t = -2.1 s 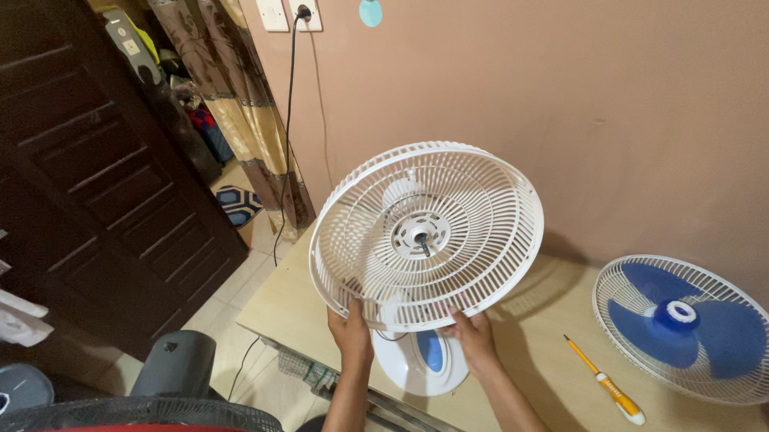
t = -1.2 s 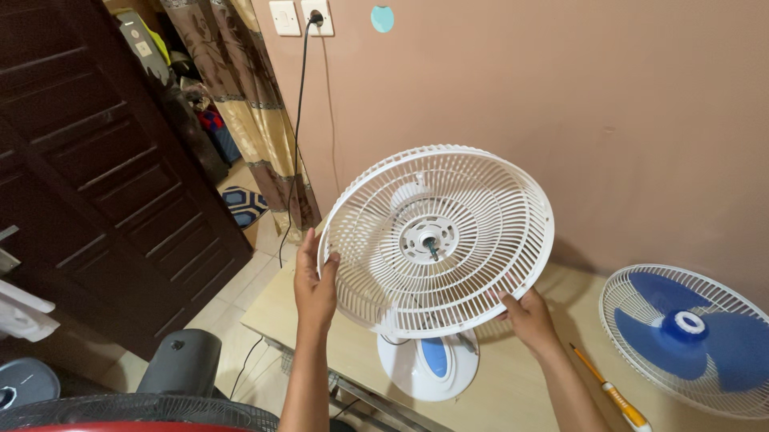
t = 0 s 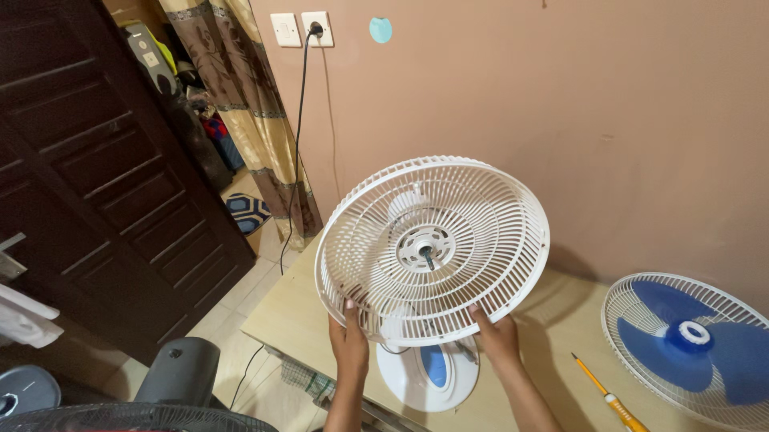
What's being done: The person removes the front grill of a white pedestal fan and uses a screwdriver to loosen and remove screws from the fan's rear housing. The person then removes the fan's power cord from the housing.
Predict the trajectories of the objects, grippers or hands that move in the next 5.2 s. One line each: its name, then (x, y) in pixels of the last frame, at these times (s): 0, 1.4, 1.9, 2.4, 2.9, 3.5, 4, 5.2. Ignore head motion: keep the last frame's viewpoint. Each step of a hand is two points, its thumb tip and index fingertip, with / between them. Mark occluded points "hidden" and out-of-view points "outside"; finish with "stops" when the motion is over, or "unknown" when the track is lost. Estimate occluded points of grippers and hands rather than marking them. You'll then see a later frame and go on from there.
left hand: (350, 303)/(350, 289) (333, 284)/(320, 263) (340, 299)/(337, 284) (357, 315)/(354, 302) (386, 325)/(382, 315) (409, 331)/(402, 318) (469, 388)/(455, 360) outside/(433, 357)
right hand: (475, 307)/(472, 304) (496, 294)/(495, 291) (490, 293)/(494, 284) (471, 302)/(476, 292) (462, 312)/(467, 302) (451, 317)/(451, 311) (477, 304)/(479, 296) (528, 248)/(536, 228)

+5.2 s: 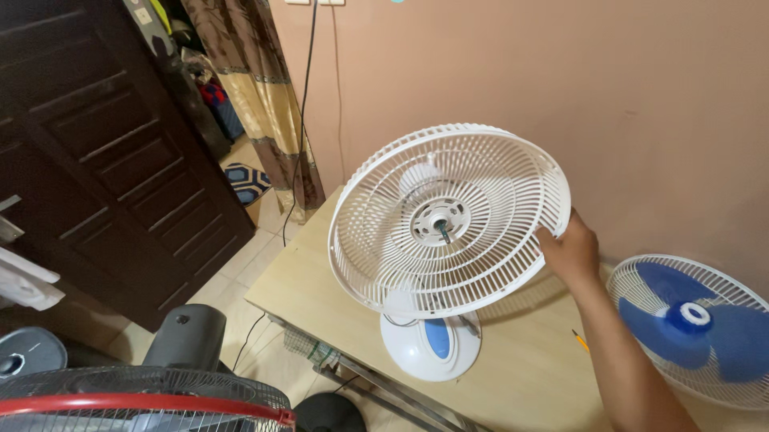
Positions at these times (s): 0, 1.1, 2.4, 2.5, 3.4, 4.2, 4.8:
left hand: (476, 417)/(451, 331) (333, 262)/(323, 229) (387, 311)/(372, 295) (389, 310)/(373, 294) (339, 219)/(339, 183) (339, 255)/(334, 222) (356, 276)/(348, 255)
right hand: (541, 228)/(550, 208) (536, 209)/(563, 191) (482, 292)/(483, 283) (485, 289)/(485, 280) (523, 255)/(520, 253) (538, 223)/(538, 210) (531, 233)/(541, 221)

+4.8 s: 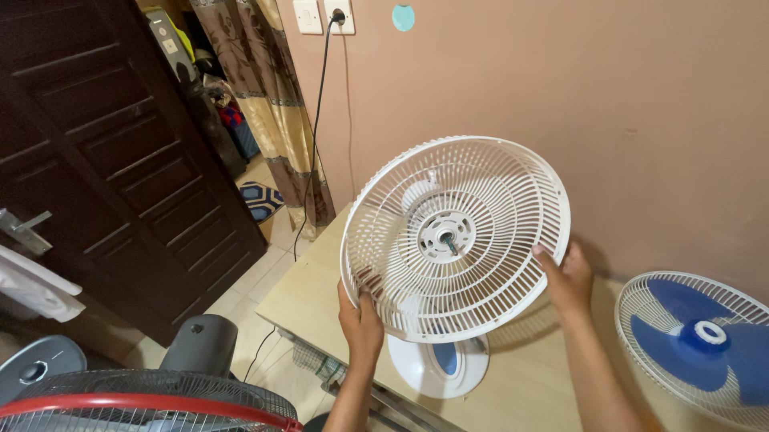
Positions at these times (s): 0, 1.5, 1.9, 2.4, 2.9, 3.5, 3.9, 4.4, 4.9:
white plastic rear fan grill: (452, 239) (469, 257) (542, 305) (723, 342) (733, 355) (721, 336) (720, 341) (719, 344) (711, 341)
left hand: (364, 290)/(357, 270) (364, 290)/(363, 270) (449, 341)/(427, 291) (481, 375)/(472, 340) (505, 415)/(487, 393) (570, 396)/(544, 373) (566, 396)/(538, 373) (553, 390)/(522, 371) (507, 377)/(482, 356)
right hand: (538, 248)/(548, 236) (559, 295)/(565, 276) (607, 360)/(611, 345) outside outside (732, 408)/(733, 407) (729, 414)/(730, 411) (733, 405)/(739, 403) (603, 383)/(602, 377)

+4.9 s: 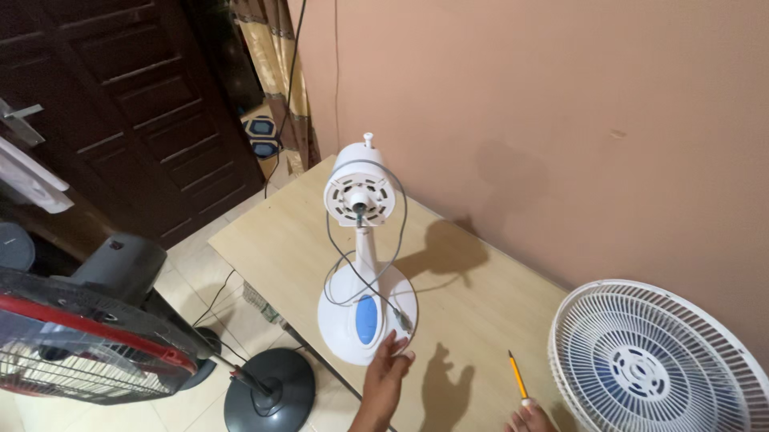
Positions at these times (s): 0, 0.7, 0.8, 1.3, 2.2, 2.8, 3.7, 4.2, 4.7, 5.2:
orange and white screwdriver: (525, 398) (510, 383) (491, 358) (397, 326) (417, 327) (433, 319) (386, 311) (382, 323) (381, 328) (395, 315)
left hand: (406, 357)/(395, 332) (349, 308)/(341, 287) (359, 313)/(357, 292) (402, 303)/(419, 301) (417, 320)/(426, 317) (377, 309)/(382, 292) (347, 267)/(353, 251) (352, 262)/(372, 277) (365, 265)/(382, 281) (391, 263)/(414, 267)
right hand: (521, 384)/(525, 378) (532, 359)/(546, 353) (508, 351)/(521, 341) (415, 349)/(410, 326) (424, 346)/(413, 352) (441, 313)/(438, 285) (410, 333)/(400, 300) (399, 341)/(393, 331) (396, 344)/(389, 336) (411, 315)/(401, 316)

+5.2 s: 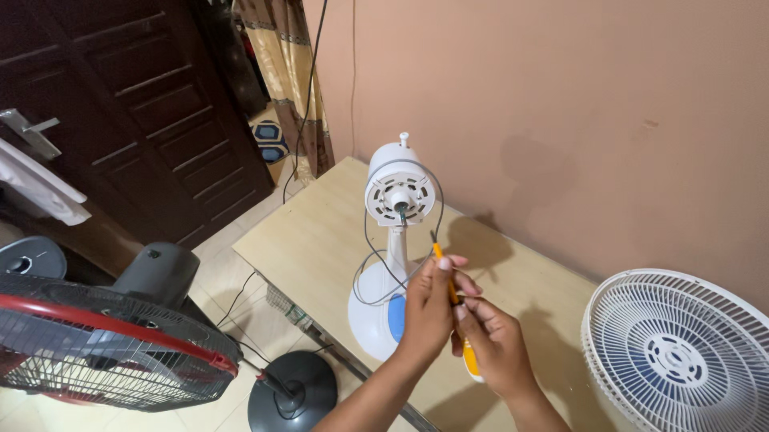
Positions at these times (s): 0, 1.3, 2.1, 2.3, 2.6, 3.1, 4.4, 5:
orange and white screwdriver: (458, 312) (421, 278) (420, 273) (423, 275) (422, 274) (423, 264) (430, 276) (430, 275)
left hand: (444, 260)/(465, 264) (412, 241)/(433, 245) (410, 236)/(431, 240) (413, 239)/(432, 242) (412, 240)/(434, 242) (420, 259)/(427, 260) (436, 280)/(445, 271) (433, 278)/(445, 268)
right hand: (461, 311)/(448, 312) (416, 303)/(428, 282) (420, 280)/(412, 278) (424, 285)/(416, 283) (418, 293)/(427, 267) (426, 308)/(423, 267) (430, 324)/(441, 294) (430, 327)/(452, 299)

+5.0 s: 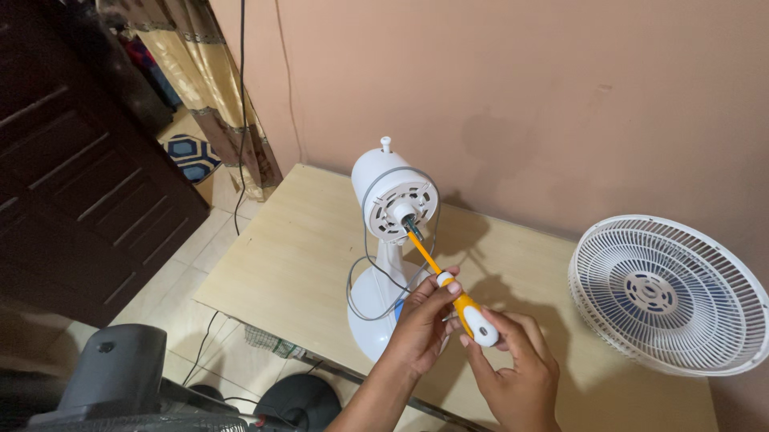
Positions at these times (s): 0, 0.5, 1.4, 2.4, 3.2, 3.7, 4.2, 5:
orange and white screwdriver: (451, 286) (445, 287) (440, 287) (444, 291) (445, 287) (439, 286) stops
left hand: (454, 288)/(458, 271) (446, 288)/(448, 274) (443, 296)/(446, 282) (453, 302)/(457, 286) (447, 291)/(447, 284) (436, 292)/(444, 269) (433, 288)/(434, 280) (437, 292)/(439, 279)
right hand: (468, 341)/(486, 308) (451, 352)/(486, 304) (452, 345)/(483, 306) (459, 341)/(485, 307) (466, 337)/(472, 312) (458, 333)/(471, 301) (443, 344)/(456, 312) (451, 343)/(459, 305)

